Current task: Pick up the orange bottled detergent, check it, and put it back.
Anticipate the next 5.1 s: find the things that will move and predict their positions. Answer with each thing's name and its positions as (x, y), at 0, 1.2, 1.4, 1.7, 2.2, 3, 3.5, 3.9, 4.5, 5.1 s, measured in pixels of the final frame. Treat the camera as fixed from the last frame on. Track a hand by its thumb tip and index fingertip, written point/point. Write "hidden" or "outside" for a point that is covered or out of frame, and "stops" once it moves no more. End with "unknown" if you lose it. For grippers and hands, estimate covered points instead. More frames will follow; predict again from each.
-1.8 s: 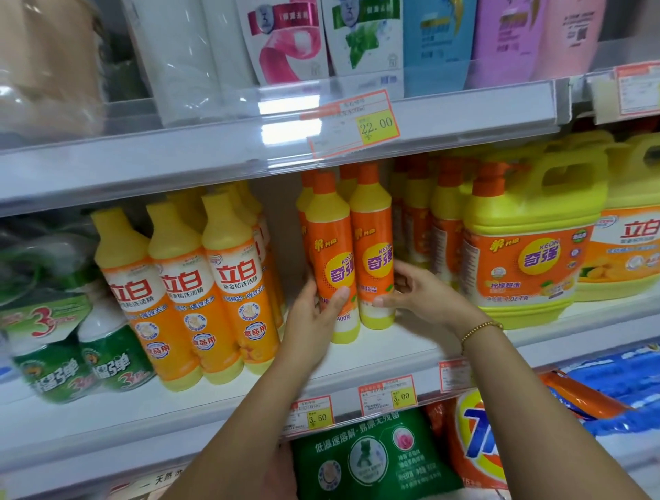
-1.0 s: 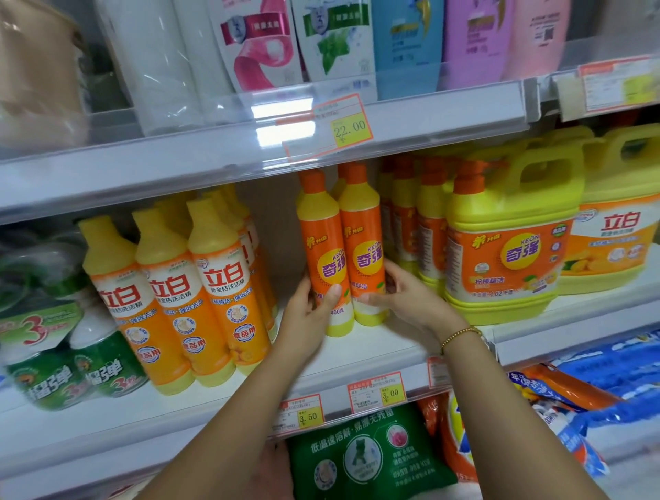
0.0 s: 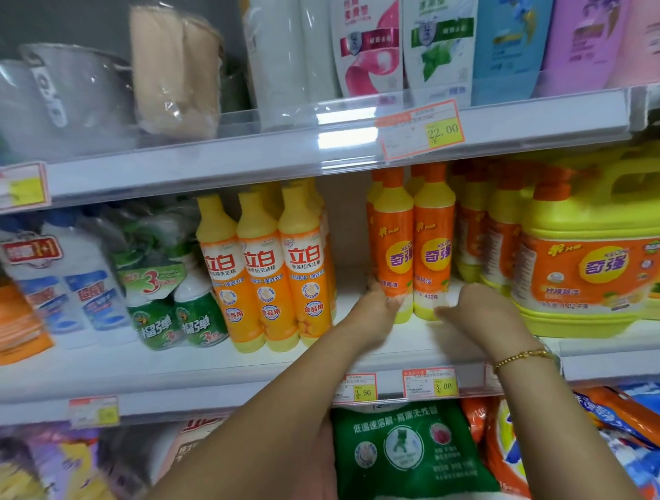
yellow and orange Liby detergent bottle: (306, 265) (344, 379) (295, 435) (135, 458) (39, 455) (26, 454) (30, 466) (13, 497) outside outside
left hand: (402, 296)/(387, 283) (333, 379)/(339, 353) (287, 460)/(294, 401) outside/(142, 440) outside/(47, 426) outside/(50, 413) outside/(74, 417) (18, 483)/(77, 438) outside/(135, 442) outside/(241, 451)
right hand: (437, 309)/(452, 311) (333, 476)/(330, 430) outside/(279, 471) outside/(198, 479) outside/(184, 441) (166, 444)/(168, 420) outside/(168, 439) (136, 488)/outside outside outside/(240, 444)

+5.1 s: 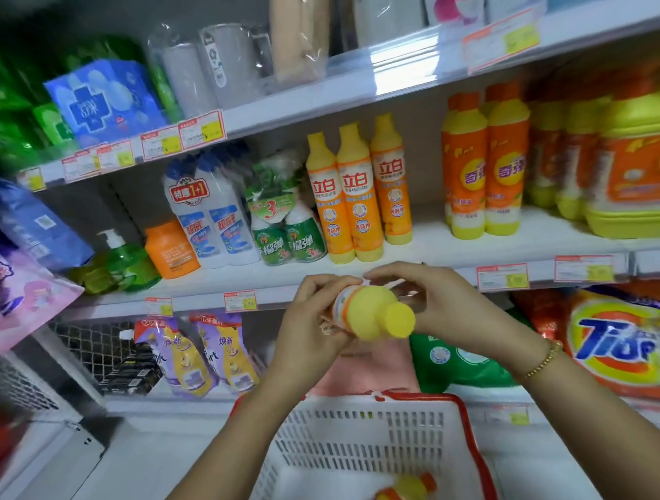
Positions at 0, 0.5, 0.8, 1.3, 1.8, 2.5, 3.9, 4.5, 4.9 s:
yellow and orange Liby detergent bottle: (365, 310) (491, 224) (543, 176) (572, 159) (566, 157) (586, 134) stops
yellow and orange Liby detergent bottle: (359, 194) (359, 194) (359, 194) (359, 194) (359, 194) (363, 193) (285, 249) (274, 253) (293, 272)
left hand: (361, 334)/(365, 281) (459, 268)/(453, 213) (523, 213)/(516, 175) (576, 199)/(556, 176) (577, 191)/(555, 181) (385, 200)/(346, 191) (288, 236)/(272, 222) (255, 251)/(264, 232) (262, 260)/(283, 260)
right hand: (381, 327)/(363, 279) (470, 254)/(488, 194) (526, 201)/(565, 142) (576, 246)/(582, 243) (583, 250)/(586, 241) (446, 254)/(463, 266) (350, 265)/(333, 279) (319, 287)/(324, 250) (333, 262)/(305, 293)

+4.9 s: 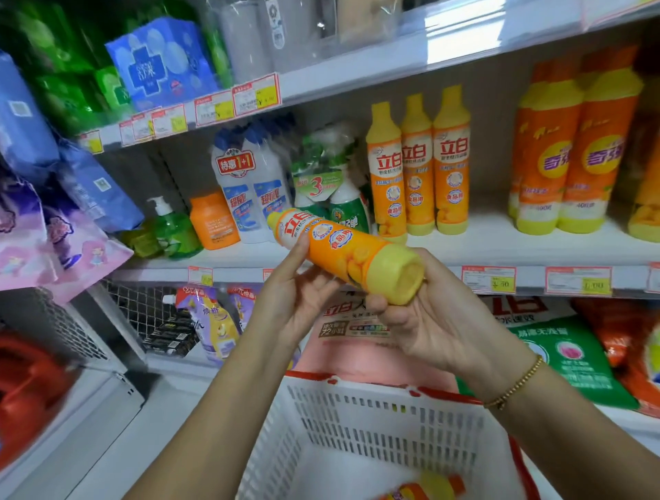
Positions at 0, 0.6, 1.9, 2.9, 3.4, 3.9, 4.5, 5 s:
yellow and orange Liby detergent bottle: (345, 253) (366, 259) outside outside stops
yellow and orange Liby detergent bottle: (387, 175) (387, 175) (387, 175) (386, 178) (336, 192) (308, 227) (284, 246) (315, 230)
left hand: (313, 237)/(332, 239) (381, 268)/(364, 242) outside/(648, 134) (405, 174)/(377, 162) (361, 192)/(325, 167) (286, 214)/(292, 203) (294, 231)/(292, 216) (313, 236)/(309, 213)
right hand: (393, 245)/(361, 276) (401, 324)/(387, 295) (627, 213)/outside (513, 244)/(524, 251) (388, 282)/(415, 206) (373, 288)/(386, 238) (350, 287)/(350, 260) (380, 275)/(356, 276)

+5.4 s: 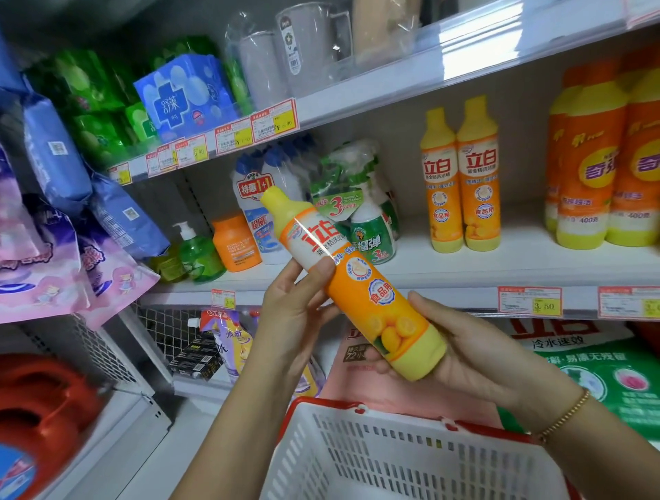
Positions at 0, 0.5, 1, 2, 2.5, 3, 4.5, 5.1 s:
yellow and orange Liby detergent bottle: (354, 285) (366, 318) (465, 296) (659, 159) outside stops
yellow and orange Liby detergent bottle: (441, 181) (441, 181) (441, 181) (441, 181) (441, 181) (442, 181) (350, 268) (346, 259)
left hand: (338, 264)/(337, 249) (341, 272)/(352, 289) (468, 336)/(472, 260) outside/(640, 128) (614, 183)/(594, 166) (459, 191)/(439, 179) (347, 267)/(346, 239) (329, 260)/(327, 231)
right hand: (402, 296)/(361, 328) (395, 305)/(369, 362) (438, 331)/(436, 300) (636, 252)/(645, 242) (563, 262)/(568, 279) (523, 259)/(533, 282) (436, 314)/(387, 318) (398, 301)/(399, 272)

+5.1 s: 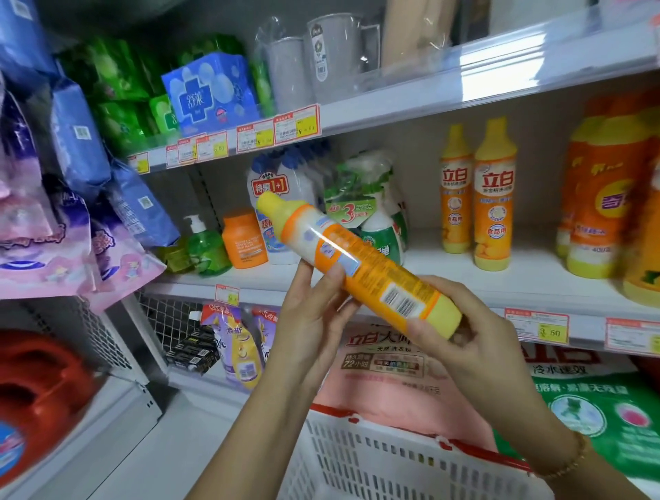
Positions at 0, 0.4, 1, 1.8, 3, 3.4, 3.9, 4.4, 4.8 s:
yellow and orange Liby detergent bottle: (359, 268) (378, 292) (392, 294) (618, 202) stops
yellow and orange Liby detergent bottle: (495, 196) (495, 196) (495, 196) (495, 196) (494, 192) (411, 253) (413, 269) (366, 287) (393, 300)
left hand: (342, 267)/(341, 239) (349, 272)/(374, 274) (416, 311)/(397, 284) (659, 230)/(598, 191) (513, 213)/(477, 186) (452, 257)/(410, 225) (438, 288)/(413, 249) (379, 274)/(370, 271) (364, 275)/(378, 269)
right hand: (408, 315)/(411, 286) (425, 289)/(369, 350) (414, 378)/(407, 347) (621, 289)/(627, 289) (527, 273)/(550, 225) (473, 330)/(499, 261) (478, 350)/(414, 346) (410, 355)/(419, 279) (419, 336)/(421, 351)

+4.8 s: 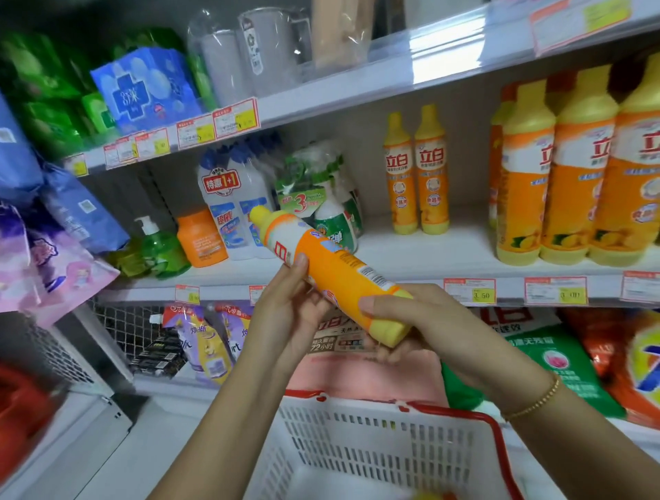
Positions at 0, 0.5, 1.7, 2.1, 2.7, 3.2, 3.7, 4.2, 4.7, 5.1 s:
yellow and orange Liby detergent bottle: (332, 276) (332, 296) (413, 238) (465, 175) (481, 167) (482, 176) stops
yellow and orange Liby detergent bottle: (432, 170) (432, 170) (432, 170) (432, 170) (432, 170) (432, 170) (432, 170) (448, 163) (435, 183) (376, 174)
left hand: (306, 257)/(323, 251) (309, 261)/(326, 271) (444, 266)/(436, 196) (484, 179)/(465, 147) (491, 171)/(476, 157) (465, 167)/(449, 157) (440, 114)/(413, 89) (456, 119)/(434, 111) (439, 184)/(416, 163) (369, 171)/(341, 133)
right hand: (352, 304)/(359, 319) (353, 287)/(330, 348) (415, 266)/(422, 223) (483, 233)/(495, 206) (471, 256)/(466, 228) (457, 250)/(463, 271) (459, 249)/(463, 269) (457, 254)/(462, 270) (456, 257)/(456, 270) (410, 272)/(437, 203)

